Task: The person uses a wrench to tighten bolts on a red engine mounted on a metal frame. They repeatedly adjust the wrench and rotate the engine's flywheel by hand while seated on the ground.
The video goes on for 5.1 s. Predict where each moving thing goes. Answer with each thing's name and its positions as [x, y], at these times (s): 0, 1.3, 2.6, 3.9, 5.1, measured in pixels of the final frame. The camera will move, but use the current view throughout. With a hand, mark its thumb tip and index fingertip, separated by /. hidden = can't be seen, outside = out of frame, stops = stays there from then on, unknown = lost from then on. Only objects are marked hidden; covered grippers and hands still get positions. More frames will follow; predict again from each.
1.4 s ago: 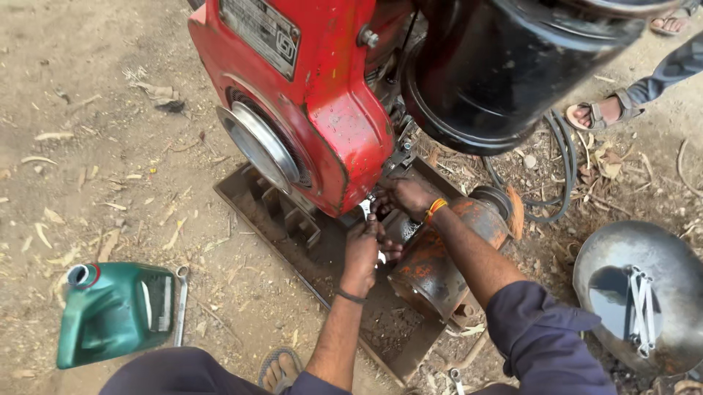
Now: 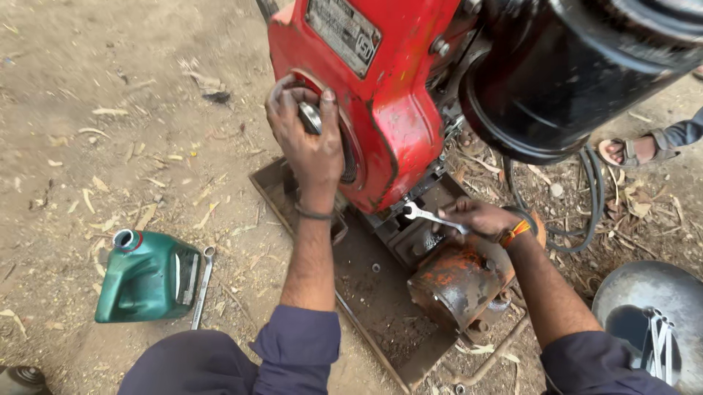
silver open-end wrench: [435, 218] [412, 225] [427, 222] [426, 215] [441, 219]
left hand: [328, 92]/[313, 96] [336, 131]/[310, 98] [350, 129]/[318, 94] [353, 126]/[328, 100] [355, 124]/[321, 85]
right hand: [441, 219]/[436, 228] [404, 231]/[425, 248] [418, 212]/[425, 235] [414, 203]/[434, 218] [439, 214]/[434, 221]

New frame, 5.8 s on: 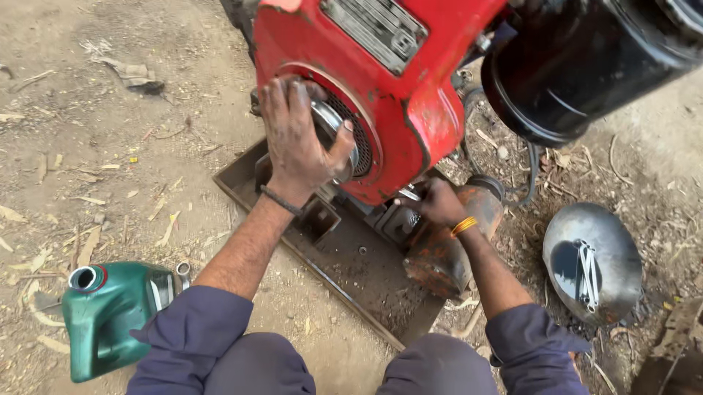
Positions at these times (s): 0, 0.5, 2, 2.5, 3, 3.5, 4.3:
silver open-end wrench: [413, 196] [409, 195] [399, 202] [399, 200] [389, 188] hidden hidden
left hand: [347, 125]/[308, 90] [357, 121]/[321, 89] [337, 126]/[285, 80] [324, 129]/[283, 85] [314, 130]/[281, 85] [361, 119]/[321, 80] [375, 115]/[321, 53]
right hand: [398, 201]/[408, 202] [390, 184]/[404, 181] [385, 198]/[379, 208] [391, 205]/[408, 214] [395, 196]/[402, 187] [404, 188]/[407, 176] [392, 171]/[410, 164]

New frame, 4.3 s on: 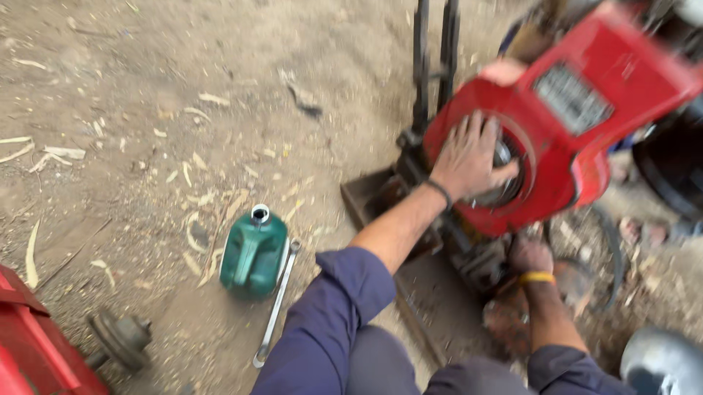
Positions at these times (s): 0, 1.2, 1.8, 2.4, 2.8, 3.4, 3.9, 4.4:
left hand: [515, 168]/[489, 117] [484, 174]/[464, 131] [490, 167]/[466, 129] [491, 167]/[468, 142] [483, 168]/[461, 128] [492, 167]/[476, 132] [491, 168]/[472, 129] [490, 174]/[471, 131]
right hand: [498, 222]/[513, 223] [507, 238]/[508, 236] [504, 228]/[501, 215] [508, 226]/[513, 210] [526, 227]/[542, 226] [510, 238]/[506, 227] [508, 241]/[500, 236] [511, 235]/[503, 227]

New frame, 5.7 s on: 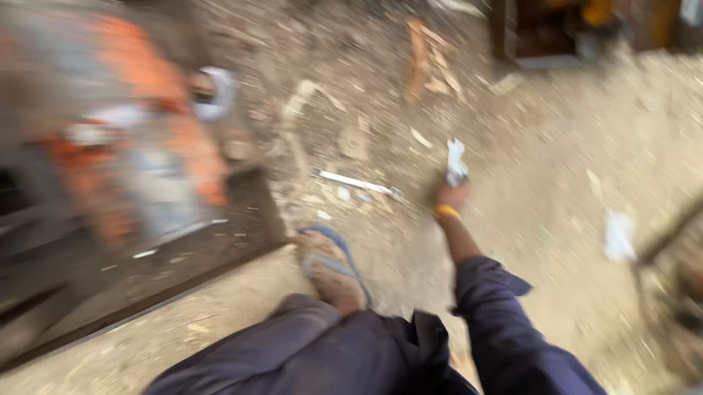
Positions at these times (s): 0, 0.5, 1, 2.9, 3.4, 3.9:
silver open-end wrench: [456, 165] [395, 100] outside outside outside hidden
right hand: [444, 172]/[459, 175] [377, 108]/[387, 101] outside unknown

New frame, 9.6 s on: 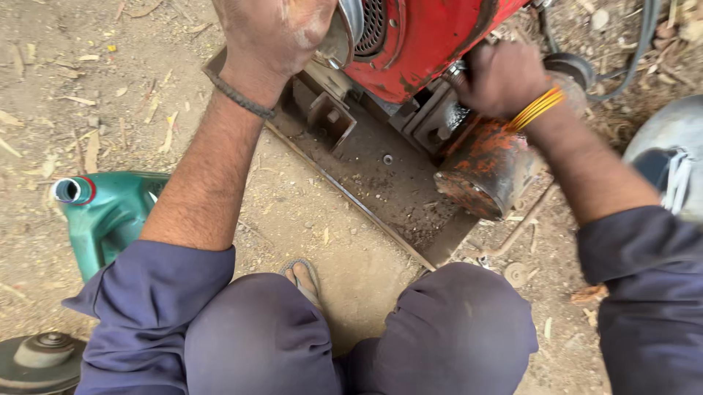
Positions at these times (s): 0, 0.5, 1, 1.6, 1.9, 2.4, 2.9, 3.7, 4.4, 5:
silver offset ring spanner: [459, 70] hidden hidden hidden [459, 69] [445, 74] [430, 66] [429, 72] [445, 60] [440, 70]

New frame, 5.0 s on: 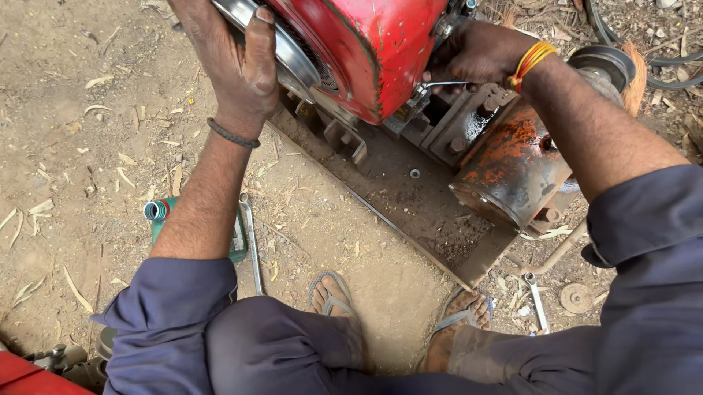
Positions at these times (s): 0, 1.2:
silver offset ring spanner: [446, 84] [458, 106]
left hand: [263, 25]/outside [343, 122]/[342, 111]
right hand: [426, 82]/[430, 76] [453, 57]/[444, 85]

